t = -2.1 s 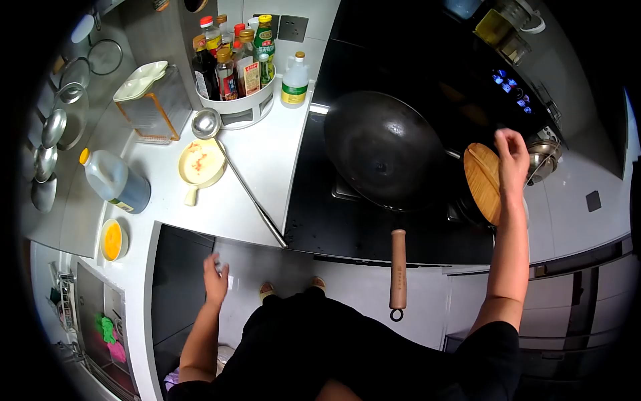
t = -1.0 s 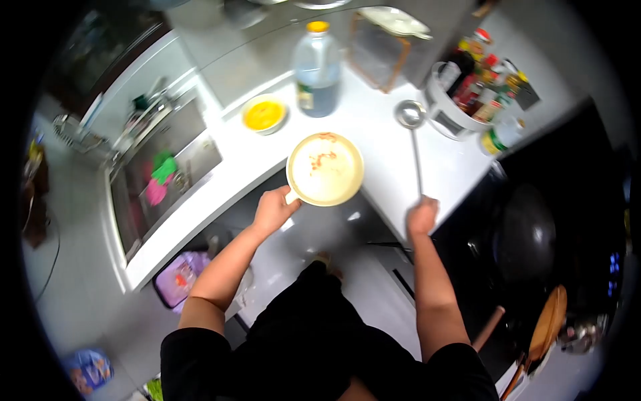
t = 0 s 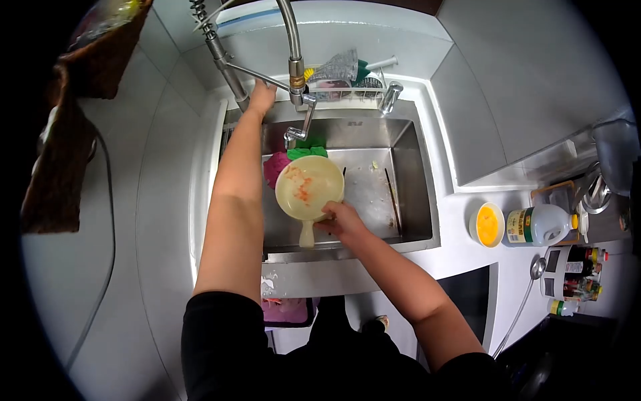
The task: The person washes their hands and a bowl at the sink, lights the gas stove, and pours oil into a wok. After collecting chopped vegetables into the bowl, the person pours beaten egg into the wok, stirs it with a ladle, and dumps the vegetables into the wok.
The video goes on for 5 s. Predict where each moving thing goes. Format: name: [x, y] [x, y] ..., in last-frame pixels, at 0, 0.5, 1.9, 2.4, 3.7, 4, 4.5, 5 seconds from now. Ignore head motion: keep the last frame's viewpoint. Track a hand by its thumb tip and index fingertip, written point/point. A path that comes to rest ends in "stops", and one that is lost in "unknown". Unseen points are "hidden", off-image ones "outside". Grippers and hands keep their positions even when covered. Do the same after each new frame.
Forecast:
cream bowl with handle: [309, 187] [295, 178] [479, 205] [510, 207] [536, 332] [537, 328] [555, 301] [556, 312]
long steel ladle: [522, 305] [522, 305] [522, 305] [522, 305] [522, 305] [518, 311] [556, 357] outside
left hand: [275, 84]/[264, 77] [282, 92]/[276, 85] [357, 183]/[348, 156] [439, 154]/[439, 143] [514, 328]/[513, 329] [515, 328]/[511, 327] [529, 292]/[545, 280] [534, 303]/[549, 293]
right hand: [325, 208]/[325, 200] [316, 196]/[311, 191] [440, 179]/[441, 169] [521, 231]/[533, 221] [553, 389]/[556, 382] [499, 353]/[498, 354] [541, 399]/[542, 394] outside

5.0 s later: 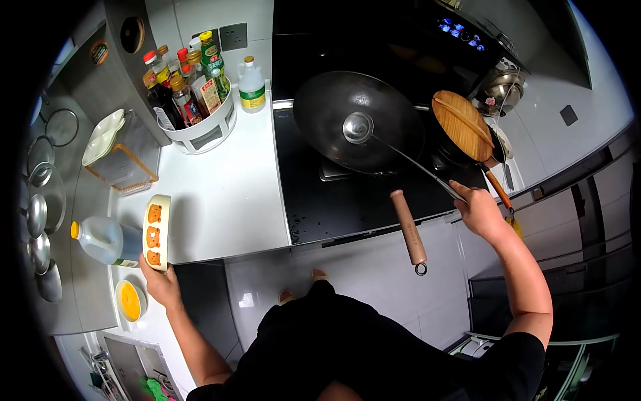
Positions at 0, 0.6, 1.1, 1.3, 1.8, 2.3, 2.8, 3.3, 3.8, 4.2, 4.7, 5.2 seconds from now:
cream bowl with handle: [157, 233] [161, 239] [159, 239] [159, 238] [160, 237] [153, 253] [166, 237] [159, 249] [168, 262] [182, 238] [196, 221] [193, 240]
long steel ladle: [406, 157] [414, 163] [414, 156] [411, 157] [380, 93] [251, 199] [249, 189] stops
glass oil dispenser with white lid: outside outside outside outside outside outside outside outside outside outside [448, 124] [417, 120]
left hand: [162, 263]/[142, 253] [168, 270]/[145, 259] [165, 269]/[142, 258] [165, 268]/[143, 257] [166, 267]/[143, 255] [163, 278]/[141, 270] [172, 267]/[152, 256] [171, 278]/[154, 272] [183, 289]/[166, 282] [190, 263]/[186, 259] [200, 248]/[199, 244] [200, 266]/[198, 262]
right hand: [459, 203]/[452, 180] [469, 207]/[461, 185] [464, 203]/[456, 182] [465, 207]/[455, 186] [459, 206]/[456, 173] [270, 258]/[274, 237] [236, 230]/[241, 216] outside outside outside [434, 92]/[443, 91] [396, 87]/[407, 85]

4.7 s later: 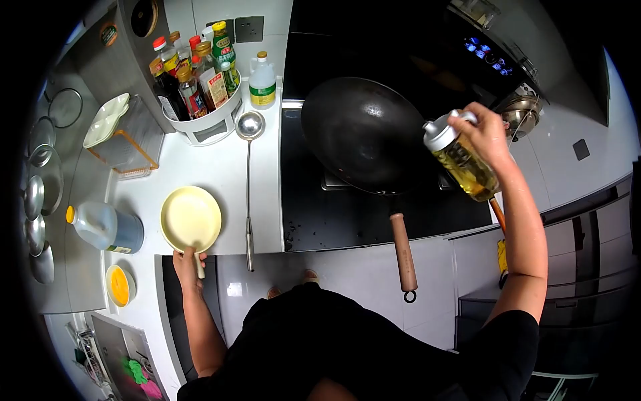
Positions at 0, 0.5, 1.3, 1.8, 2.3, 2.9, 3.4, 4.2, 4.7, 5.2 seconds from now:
cream bowl with handle: [190, 220] [186, 238] [192, 225] [187, 230] [182, 238] [173, 255] [172, 294] [186, 253] [332, 329] outside
glass oil dispenser with white lid: [461, 157] [429, 145] [455, 158] [438, 127] [416, 122] [334, 77] [195, 163] [198, 164] [198, 164] hidden
left hand: [192, 247]/[191, 242] [190, 265]/[189, 260] [194, 253]/[193, 248] [190, 256]/[190, 253] [187, 266]/[187, 261] [179, 281]/[180, 277] [181, 321]/[180, 314] [184, 288]/[183, 280] [303, 334]/[309, 327] outside
right hand: [451, 120]/[461, 119] [412, 107]/[423, 105] [444, 115]/[456, 117] [467, 91]/[465, 103] [453, 94]/[456, 108] [389, 51]/[389, 70] [191, 148]/[194, 148] [223, 156]/[226, 157] [364, 351]/[362, 348] outside

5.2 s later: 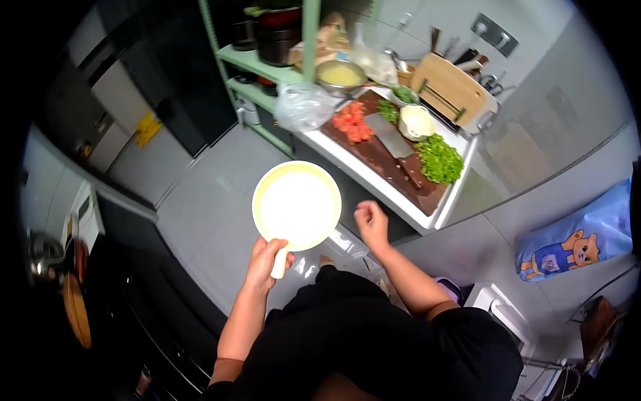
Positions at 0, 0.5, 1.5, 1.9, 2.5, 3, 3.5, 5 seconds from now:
cream bowl with handle: [296, 206] [383, 163] [413, 154] [413, 154] [401, 153] [398, 152] [406, 156] [419, 160]
bunch of chopped green vegetables: [440, 160] [440, 160] [424, 149] [408, 155] [400, 160] [397, 159] [404, 162] [414, 165]
left hand: [283, 240]/[284, 231] [365, 175]/[364, 177] [400, 161]/[399, 163] [400, 161]/[400, 163] [386, 160]/[384, 162] [380, 159]/[380, 159] [390, 161]/[389, 162] [404, 165]/[402, 166]
right hand: [358, 211]/[360, 207] [425, 166]/[453, 148] [424, 154]/[428, 139] [405, 163]/[409, 144] [426, 176]/[446, 172] [422, 154]/[445, 137] [430, 158]/[438, 149] [453, 157]/[456, 147]

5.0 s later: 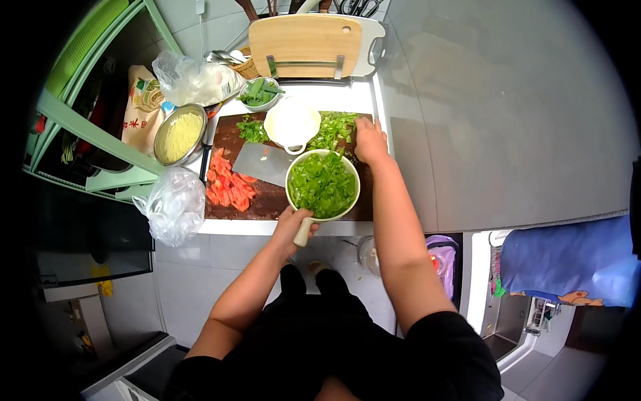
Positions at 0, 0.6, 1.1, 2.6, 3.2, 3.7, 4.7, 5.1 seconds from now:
cream bowl with handle: [322, 185] [311, 200] [307, 196] [288, 206] [287, 204] [261, 226] outside outside
bunch of chopped green vegetables: [322, 184] [311, 199] [308, 195] [288, 205] [287, 203] [260, 226] outside outside
left hand: [310, 211]/[309, 206] [297, 228]/[297, 220] [296, 223]/[295, 216] [279, 235]/[279, 228] [278, 232]/[279, 226] [263, 257]/[263, 248] outside outside
right hand: [362, 137]/[358, 120] [371, 143]/[366, 133] [375, 147]/[372, 143] [374, 140]/[373, 138] [380, 132]/[380, 131] [267, 219]/[262, 209] outside outside

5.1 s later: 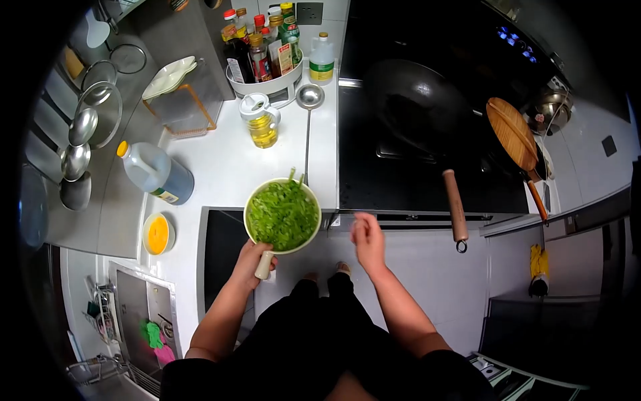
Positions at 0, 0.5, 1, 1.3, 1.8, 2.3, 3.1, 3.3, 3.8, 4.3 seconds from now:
cream bowl with handle: [282, 216] [329, 176] [328, 168] stops
bunch of chopped green vegetables: [282, 215] [329, 174] [328, 166] stops
left hand: [269, 245]/[268, 238] [325, 197]/[326, 195] [325, 191]/[316, 187] [392, 273]/[398, 265] [361, 279]/[375, 264] [363, 276]/[362, 264] [365, 276]/[366, 261] [346, 276]/[350, 261] [337, 277]/[337, 263] [177, 247]/[181, 251]
right hand: [352, 227]/[354, 218] [378, 240]/[376, 238] [347, 249]/[344, 247] [289, 269]/[282, 266] [275, 283]/[268, 272] [290, 284]/[294, 283] [288, 285]/[295, 283] [295, 288]/[300, 284] [289, 296]/[288, 288] [265, 256]/[263, 249]

